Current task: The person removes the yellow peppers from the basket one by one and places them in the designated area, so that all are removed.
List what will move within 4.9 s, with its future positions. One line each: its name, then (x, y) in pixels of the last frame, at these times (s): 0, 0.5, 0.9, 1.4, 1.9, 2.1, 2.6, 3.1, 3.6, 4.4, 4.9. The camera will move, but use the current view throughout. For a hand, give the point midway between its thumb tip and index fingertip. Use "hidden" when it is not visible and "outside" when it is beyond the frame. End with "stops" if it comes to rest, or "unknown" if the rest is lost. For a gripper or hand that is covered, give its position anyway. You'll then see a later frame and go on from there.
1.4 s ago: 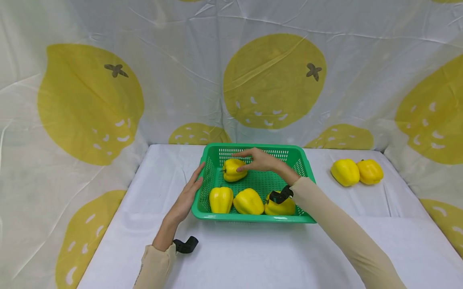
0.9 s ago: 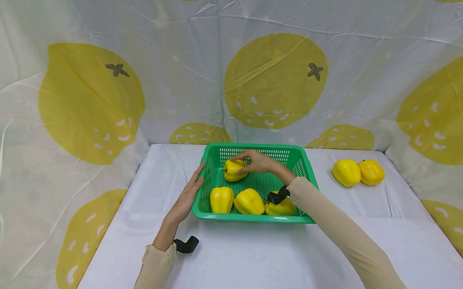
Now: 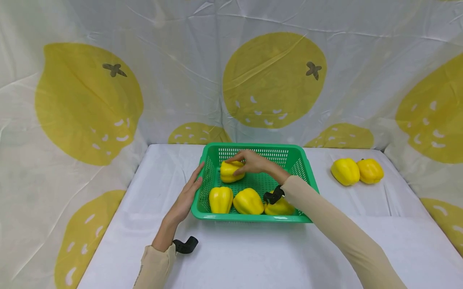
yellow bell pepper: (232, 171) (232, 171) (234, 169) (248, 156) (279, 141) (294, 139) (320, 139) (329, 152) (326, 164) (325, 170) (324, 171)
right hand: (224, 169) (224, 169) (226, 167) (241, 152) (276, 137) (291, 134) (319, 133) (327, 145) (323, 157) (321, 166) (321, 166)

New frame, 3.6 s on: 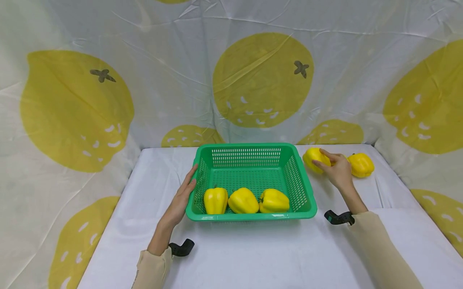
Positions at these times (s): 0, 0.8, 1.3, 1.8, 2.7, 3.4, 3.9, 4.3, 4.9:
right hand: (315, 154) (313, 163) (313, 163) (314, 163) (316, 159) (304, 159) (290, 166) (283, 172) (277, 178)

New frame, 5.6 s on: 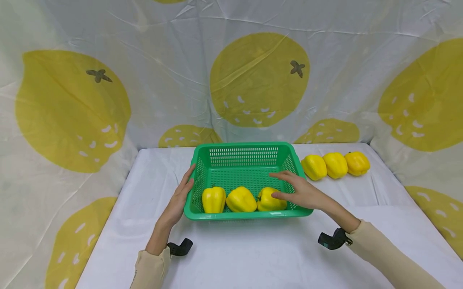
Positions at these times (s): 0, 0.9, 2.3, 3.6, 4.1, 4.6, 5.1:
yellow bell pepper: (272, 200) (272, 199) (270, 189) (315, 169) (332, 170) (345, 175) (357, 180)
right hand: (267, 185) (263, 195) (263, 186) (312, 163) (328, 164) (341, 166) (353, 171)

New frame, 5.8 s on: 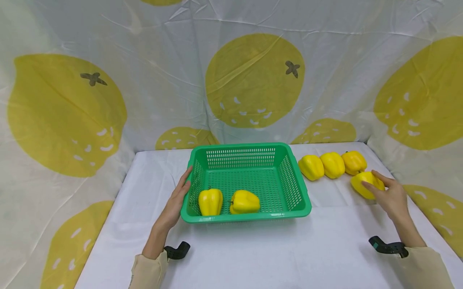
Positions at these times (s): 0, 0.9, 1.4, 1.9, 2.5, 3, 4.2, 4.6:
right hand: (367, 174) (371, 173) (359, 162) (314, 163) (275, 173) (255, 181) (236, 199) (235, 199)

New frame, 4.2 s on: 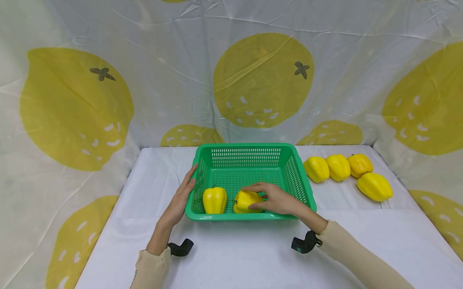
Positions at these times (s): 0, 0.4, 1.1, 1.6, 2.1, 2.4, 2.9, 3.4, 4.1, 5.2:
yellow bell pepper: (249, 201) (248, 201) (252, 193) (262, 182) (281, 172) (292, 168) (318, 168) (339, 175) (355, 187) (355, 190)
right hand: (240, 199) (238, 198) (243, 189) (255, 176) (276, 166) (289, 163) (315, 160) (335, 168) (351, 178) (352, 182)

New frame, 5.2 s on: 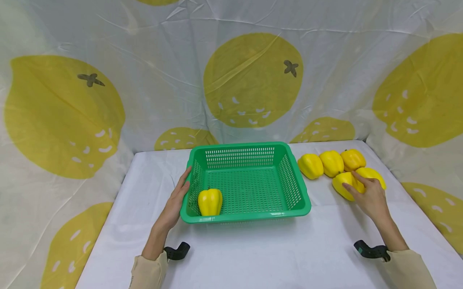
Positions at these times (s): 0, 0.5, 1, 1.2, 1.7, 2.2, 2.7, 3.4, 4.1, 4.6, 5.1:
right hand: (346, 178) (347, 177) (332, 165) (318, 162) (283, 163) (247, 173) (223, 184) (208, 191) (202, 197) (205, 196) (209, 194)

